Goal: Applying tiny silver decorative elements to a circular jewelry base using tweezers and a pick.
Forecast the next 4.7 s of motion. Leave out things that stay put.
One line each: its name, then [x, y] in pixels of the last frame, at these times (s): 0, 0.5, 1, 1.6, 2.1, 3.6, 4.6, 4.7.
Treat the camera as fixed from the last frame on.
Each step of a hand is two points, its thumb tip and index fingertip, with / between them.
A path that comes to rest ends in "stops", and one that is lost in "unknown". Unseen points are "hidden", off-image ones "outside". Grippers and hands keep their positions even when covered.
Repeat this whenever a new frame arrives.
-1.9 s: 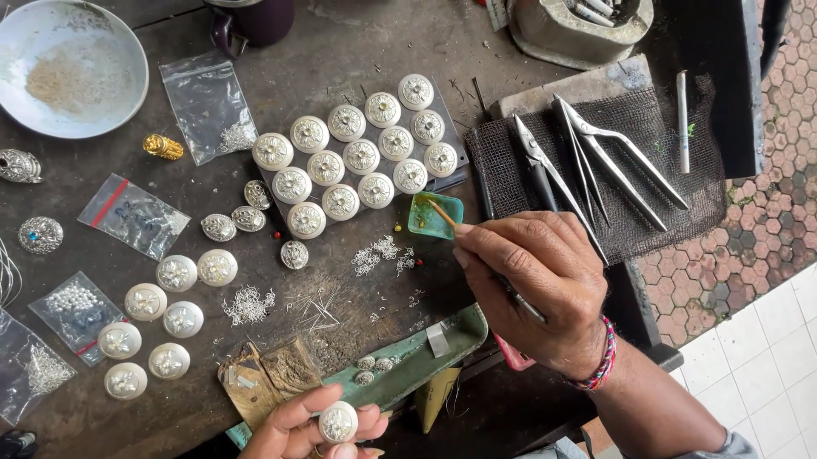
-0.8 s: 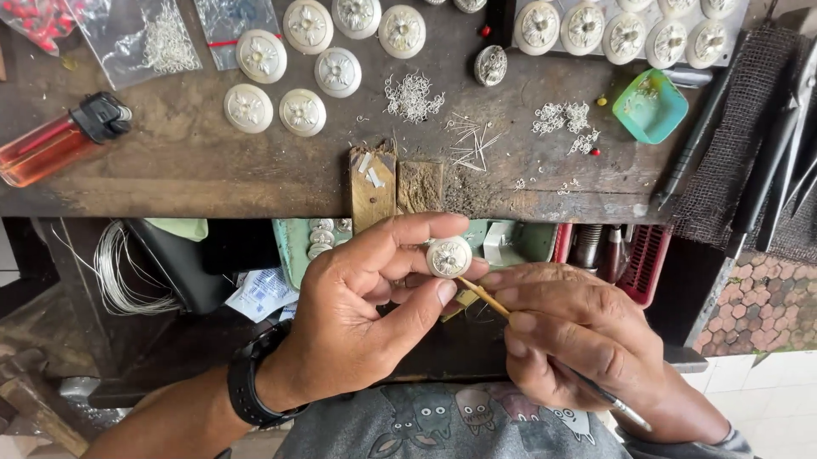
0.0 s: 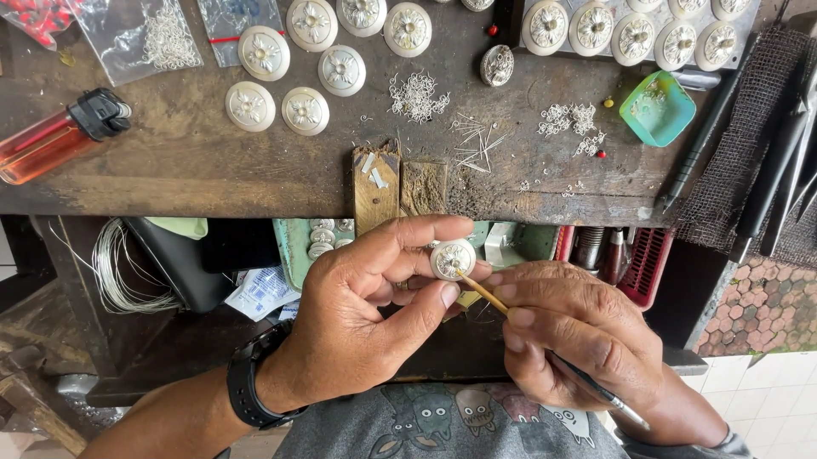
round ornate silver jewelry base: [452, 259] [453, 258] [452, 259] [452, 260] [450, 260] [450, 260] [478, 263] [476, 262]
thin wooden-tipped pick: [554, 351] [560, 357] [554, 356] [556, 356] [553, 355] [552, 347] outside outside
long dark metal tweezers: [807, 194] [807, 194] [807, 194] [807, 194] [807, 194] [807, 194] outside outside
left hand: [452, 291]/[463, 229] [453, 291]/[467, 230] [454, 291]/[467, 232] [454, 292]/[467, 232] [453, 292]/[464, 232] [453, 296]/[464, 232] [486, 297]/[482, 233] [486, 294]/[482, 234]
right hand: [516, 337]/[521, 318] [523, 346]/[527, 326] [516, 344]/[516, 323] [518, 344]/[519, 324] [513, 343]/[515, 324] [517, 336]/[521, 317] outside outside

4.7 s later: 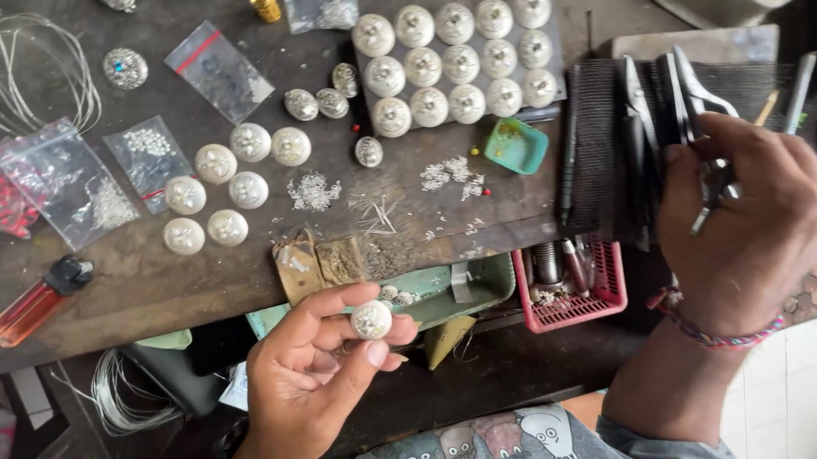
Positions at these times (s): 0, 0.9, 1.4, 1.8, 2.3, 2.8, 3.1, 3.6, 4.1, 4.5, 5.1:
round ornate silver jewelry base: [371, 320] [358, 322] [321, 333] [324, 335] [321, 351] [331, 343] [335, 343] [342, 338] [363, 325] stops
thin wooden-tipped pick: [734, 163] [450, 258] [452, 273] [425, 272] [434, 328] [459, 316] [462, 302] [438, 256] [402, 228] [380, 206] [371, 194]
long dark metal tweezers: [679, 117] [436, 263] [415, 222] [386, 222] [400, 276] [420, 260] [424, 250] [421, 240] [394, 222] [376, 199] [367, 188]
left hand: [382, 346]/[375, 295] [363, 346]/[369, 299] [320, 360]/[327, 308] [322, 362]/[332, 309] [321, 380]/[326, 324] [332, 371]/[339, 326] [334, 370]/[340, 319] [346, 364]/[346, 316] [362, 350]/[375, 302] stops
right hand: [693, 152]/[704, 125] [408, 259]/[427, 247] [406, 211]/[416, 217] [369, 220]/[395, 210] [385, 285]/[415, 259] [410, 270]/[434, 251] [411, 258]/[436, 243] [391, 242]/[414, 230] [358, 219]/[364, 207] [339, 200]/[340, 188] [333, 189]/[330, 179]

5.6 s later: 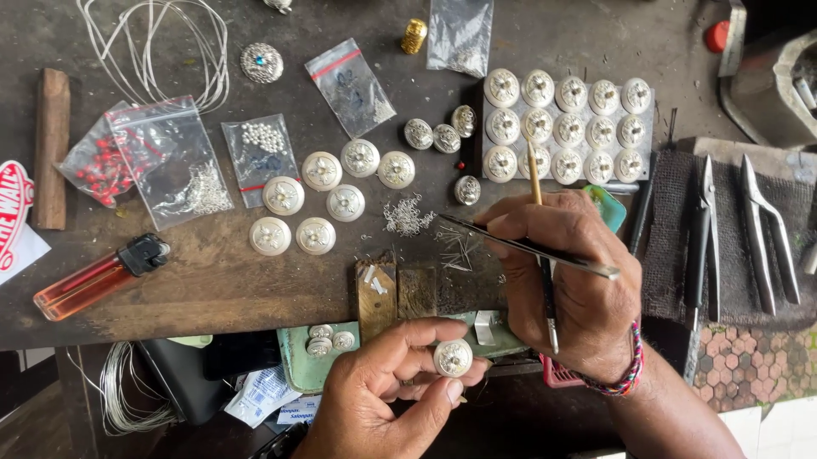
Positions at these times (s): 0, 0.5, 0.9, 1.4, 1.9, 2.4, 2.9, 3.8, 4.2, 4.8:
round ornate silver jewelry base: [453, 357] [443, 355] [433, 351] [424, 346] [421, 347] [421, 346] [420, 347] [422, 348] stops
thin wooden-tipped pick: [544, 249] [610, 374] [575, 410] [564, 415] [559, 414] [557, 407] [563, 409] [555, 414] [573, 401] [562, 396]
long dark metal tweezers: [526, 245] [608, 401] [571, 441] [560, 442] [555, 442] [555, 436] [559, 438] [549, 442] [576, 424] [567, 420]
left hand: [456, 382]/[463, 331] [460, 386]/[444, 333] [451, 379]/[432, 327] [444, 373]/[421, 323] [442, 370]/[417, 324] [443, 371]/[418, 323] [440, 371]/[417, 323] [441, 374]/[417, 325] [442, 380]/[422, 327] [445, 378]/[424, 328]
right hand: [505, 235]/[500, 234] [578, 422]/[580, 394] [545, 428]/[515, 386] outside/[532, 424] outside/[516, 409] [531, 419]/[489, 388] [540, 424]/[494, 385] [530, 426]/[487, 387] [552, 417]/[555, 409] [526, 431]/[539, 412]

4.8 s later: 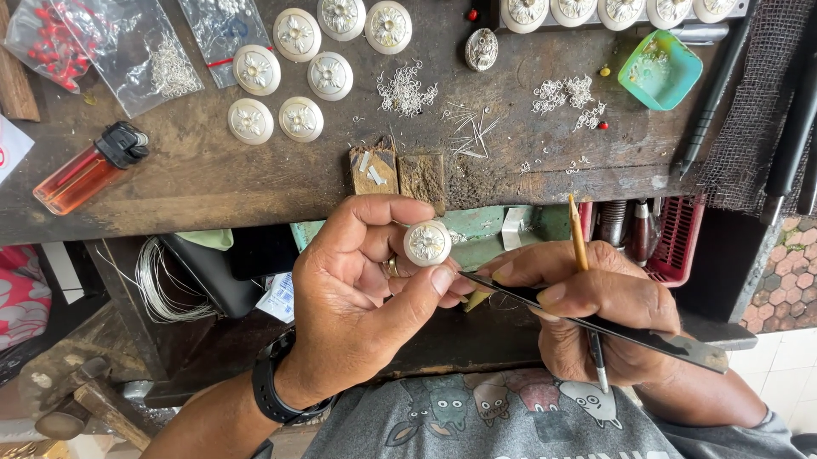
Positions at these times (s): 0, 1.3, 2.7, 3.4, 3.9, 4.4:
thin wooden-tipped pick: [588, 293] [597, 288] [574, 283] [562, 281] stops
long dark metal tweezers: [591, 319] [590, 302] [584, 293] [574, 291] stops
left hand: [447, 271]/[426, 217] [456, 273]/[430, 221] [450, 284]/[439, 224] stops
right hand: [542, 329]/[557, 310] [549, 301]/[548, 302] [545, 310]/[554, 288] [540, 302]/[542, 286] [540, 303]/[541, 287] [547, 301]/[542, 288]

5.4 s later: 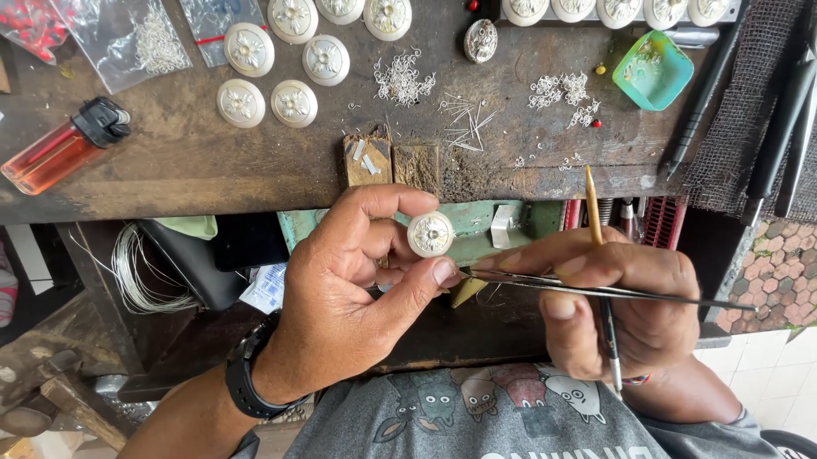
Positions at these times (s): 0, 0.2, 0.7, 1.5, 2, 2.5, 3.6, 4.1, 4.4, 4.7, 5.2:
round ornate silver jewelry base: [430, 233] [432, 235] [433, 235] [433, 233] [440, 236] [459, 248] stops
thin wooden-tipped pick: [603, 279] [584, 282] [574, 285] [575, 287] [624, 290] [600, 305] [590, 302] [590, 312] stops
long dark metal tweezers: [605, 291] [588, 296] [579, 300] [578, 302] [625, 307] [601, 327] [590, 325] [583, 340] [583, 344] [585, 345] [577, 342]
left hand: [449, 266]/[430, 209] [448, 268]/[430, 208] [448, 268]/[431, 208] [449, 265]/[428, 206] [455, 267]/[445, 209] [462, 282]/[471, 214] [461, 280]/[467, 215] stops
right hand: [557, 294]/[568, 292] [539, 300]/[548, 291] [528, 302]/[531, 293] [530, 303]/[531, 298] [571, 300]/[565, 306] [554, 316]/[565, 312] [545, 316]/[558, 303] [544, 323]/[554, 307] [541, 328]/[557, 321] [542, 324]/[561, 322] [546, 319]/[513, 276]

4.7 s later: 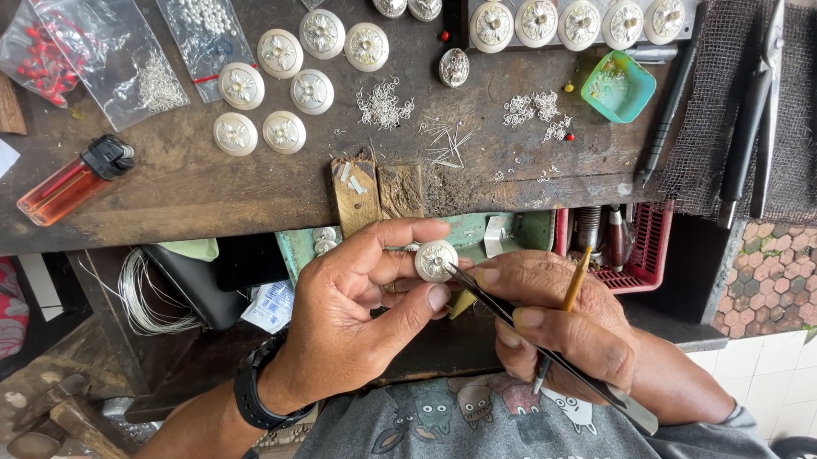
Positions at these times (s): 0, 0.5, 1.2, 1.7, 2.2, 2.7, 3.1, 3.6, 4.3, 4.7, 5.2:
round ornate silver jewelry base: [435, 260] [435, 260] [434, 264] [435, 264] [390, 241] [364, 222] [366, 225] [369, 229] [371, 234] [375, 233] [385, 235]
thin wooden-tipped pick: [562, 320] [565, 320] [565, 327] [569, 327] [622, 276] [649, 338] [539, 300] [555, 280] [573, 264] [573, 265] [565, 263]
long dark metal tweezers: [553, 347] [552, 345] [549, 350] [549, 351] [623, 301] [617, 366] [538, 316] [538, 280] [558, 251] [563, 250] [552, 238]
left hand: [443, 293]/[443, 230] [440, 292]/[441, 231] [440, 297]/[442, 236] [441, 297]/[447, 238] [408, 276]/[394, 208] [381, 246]/[352, 191] [386, 251]/[353, 195] [389, 271]/[360, 216] [404, 265]/[377, 214] [423, 255]/[395, 203] [418, 260]/[389, 207]
right hand: [515, 329]/[529, 326] [523, 325]/[491, 285] [507, 343]/[533, 331] [533, 333]/[502, 288] [572, 283]/[582, 283] [576, 353]/[567, 319] [512, 307]/[516, 297] [525, 277]/[531, 266] [543, 244]/[549, 240] [547, 239]/[549, 234] [544, 233]/[543, 222]

